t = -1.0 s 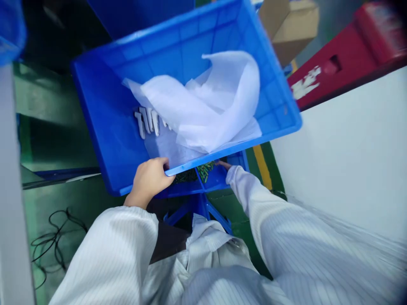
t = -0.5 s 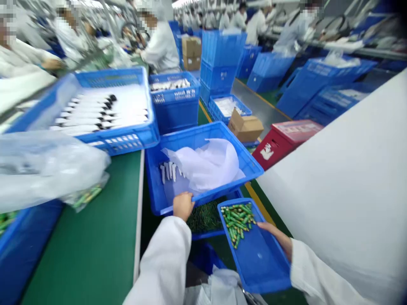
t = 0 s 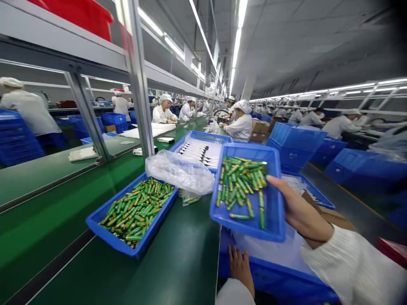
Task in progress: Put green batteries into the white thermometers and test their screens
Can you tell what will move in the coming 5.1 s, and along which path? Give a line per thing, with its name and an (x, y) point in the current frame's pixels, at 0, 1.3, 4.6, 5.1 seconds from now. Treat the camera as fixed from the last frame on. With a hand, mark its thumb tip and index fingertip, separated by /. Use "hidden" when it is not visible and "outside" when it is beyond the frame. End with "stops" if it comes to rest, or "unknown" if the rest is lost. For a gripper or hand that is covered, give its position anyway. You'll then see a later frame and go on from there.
large blue crate with white foam sheets: (280, 258) (266, 238) (217, 262) (217, 262)
small blue plastic tray: (248, 190) outside hidden hidden
left hand: (250, 262)/(246, 254) (252, 272)/(247, 257) unknown
right hand: (260, 177)/(255, 182) outside unknown

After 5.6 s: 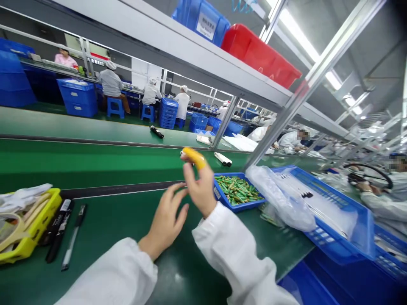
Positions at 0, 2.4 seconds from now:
left hand: (187, 210)/(187, 195) (190, 216)/(186, 206)
right hand: (186, 168)/(182, 155) (171, 177)/(172, 166)

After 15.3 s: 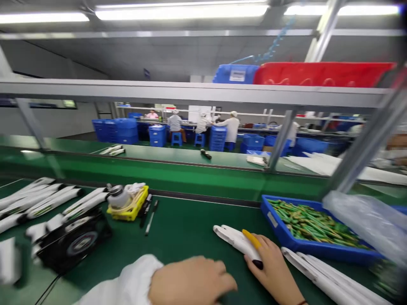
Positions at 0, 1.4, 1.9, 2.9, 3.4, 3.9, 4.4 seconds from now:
bunch of three white thermometers: (331, 280) (331, 280) (331, 280) (331, 280) (331, 280) (331, 280) (362, 302)

